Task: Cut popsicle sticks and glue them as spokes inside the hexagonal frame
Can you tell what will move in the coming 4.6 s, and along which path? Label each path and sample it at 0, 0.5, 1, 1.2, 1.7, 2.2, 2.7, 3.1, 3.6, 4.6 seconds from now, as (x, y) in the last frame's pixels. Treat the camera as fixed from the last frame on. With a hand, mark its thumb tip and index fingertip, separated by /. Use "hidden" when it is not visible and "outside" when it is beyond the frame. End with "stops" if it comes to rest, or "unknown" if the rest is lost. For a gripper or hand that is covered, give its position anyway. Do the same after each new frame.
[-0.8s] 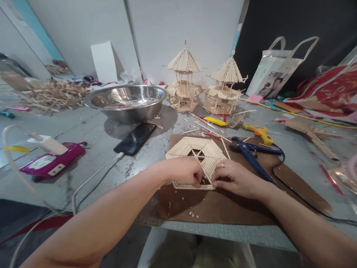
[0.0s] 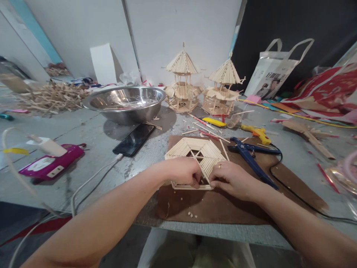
blue-handled cutters: (250, 155) (250, 155) (253, 156) (252, 153) (238, 146) (230, 154) stops
thin wooden stick: (197, 185) (196, 175) (199, 147) (198, 146) (199, 145) (207, 154) stops
left hand: (197, 187)/(197, 188) (203, 174)/(202, 176) (203, 150)/(203, 152) (201, 148)/(200, 149) (202, 148)/(201, 149) (209, 156)/(207, 157) (209, 156)/(206, 158) (209, 157)/(207, 158) (210, 158)/(206, 161) (210, 157)/(211, 158)
right hand: (212, 184)/(212, 186) (221, 163)/(218, 165) (243, 160)/(247, 145) (246, 157)/(248, 149) (240, 156)/(232, 141) (228, 162)/(224, 150) (227, 163)/(225, 151) (227, 163)/(225, 152) (231, 164)/(226, 155) (228, 162)/(225, 151)

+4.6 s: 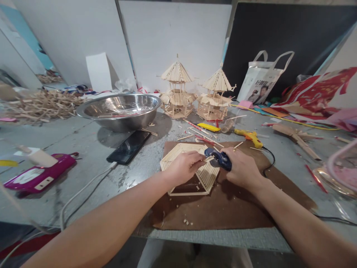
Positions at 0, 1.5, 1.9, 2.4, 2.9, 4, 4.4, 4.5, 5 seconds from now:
blue-handled cutters: (223, 159) (222, 161) (222, 160) (222, 160) (239, 146) (235, 153) stops
thin wooden stick: (203, 161) (200, 163) (200, 163) (201, 162) (202, 159) (190, 191) stops
left hand: (205, 163)/(206, 164) (206, 164)/(206, 165) (206, 164)/(205, 166) (206, 163)/(205, 165) (204, 163)/(205, 165) (193, 193)/(191, 194) stops
right hand: (222, 167)/(220, 156) (223, 168)/(222, 161) (224, 167)/(223, 161) (221, 166)/(224, 161) (230, 149)/(239, 145) (228, 157)/(236, 150) stops

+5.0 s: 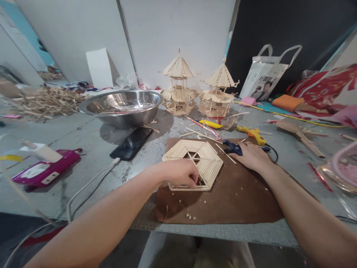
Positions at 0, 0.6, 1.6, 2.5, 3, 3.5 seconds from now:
blue-handled cutters: (237, 150) (237, 150) (237, 150) (245, 154) stops
yellow hot glue gun: (253, 134) (253, 134) (253, 134) (250, 131) (257, 123) (273, 107)
thin wooden stick: (192, 186) (192, 186) (191, 187) (191, 175) (191, 173) (195, 168)
left hand: (194, 188)/(193, 188) (195, 188)/(194, 189) (196, 188)/(194, 191) (200, 173)/(198, 174) (204, 168)/(199, 172) (206, 163)/(201, 166)
right hand: (229, 153)/(237, 147) (229, 153)/(237, 147) (229, 154)/(237, 147) (253, 131)/(256, 131) (261, 130)/(262, 129) (266, 118)/(261, 120)

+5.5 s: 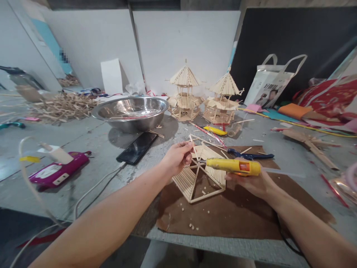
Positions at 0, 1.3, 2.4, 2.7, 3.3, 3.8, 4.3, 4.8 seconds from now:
yellow hot glue gun: hidden (249, 155) (249, 155) (247, 156) (253, 150) (251, 151) (242, 169) (231, 178)
thin wooden stick: (194, 147) (203, 161) (203, 161) (203, 161) (202, 186) (206, 190) (201, 181) (200, 183)
left hand: (195, 144)/(193, 150) (208, 158)/(203, 162) (208, 157)/(203, 161) (208, 157)/(203, 162) (210, 183)/(208, 184) (213, 189)/(210, 192) (209, 179)/(206, 180) (211, 180)/(207, 181)

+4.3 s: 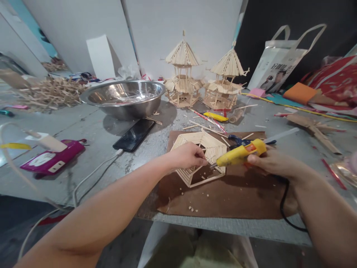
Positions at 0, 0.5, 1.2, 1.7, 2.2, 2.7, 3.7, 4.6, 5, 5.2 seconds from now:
yellow hot glue gun: (242, 154) (230, 163) (231, 163) (233, 161) (247, 151) (247, 147) (254, 140) stops
thin wooden stick: (200, 167) (198, 169) (199, 169) (199, 169) (200, 173) (202, 175) (203, 178) stops
left hand: (207, 165)/(204, 166) (209, 165)/(205, 167) (209, 166)/(205, 168) (209, 166)/(205, 168) (208, 170)/(206, 172) (210, 174)/(206, 177) stops
right hand: (246, 159)/(247, 164) (232, 171)/(233, 174) (233, 171)/(233, 174) (235, 170)/(236, 173) (249, 154)/(257, 162) (248, 154)/(254, 163) (261, 142)/(246, 149) stops

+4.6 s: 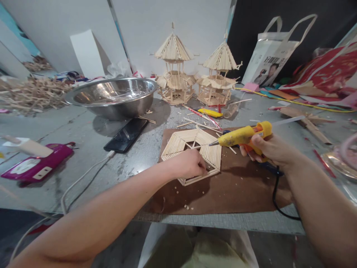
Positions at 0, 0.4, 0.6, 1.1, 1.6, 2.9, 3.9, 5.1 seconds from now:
yellow hot glue gun: (246, 136) (246, 135) (246, 135) (246, 135) (245, 135) (245, 136) (245, 136) (260, 117)
left hand: (205, 173)/(205, 177) (205, 174)/(205, 176) (205, 174)/(204, 176) (205, 173)/(205, 176) (205, 174)/(203, 177) (205, 175)/(203, 176) (193, 178)/(193, 181) (196, 159)/(191, 163)
right hand: (252, 137)/(237, 145) (250, 137)/(238, 145) (252, 137)/(238, 144) (250, 137)/(236, 144) (249, 137)/(238, 146) (250, 138)/(239, 147) (249, 138)/(237, 145) (247, 125)/(249, 122)

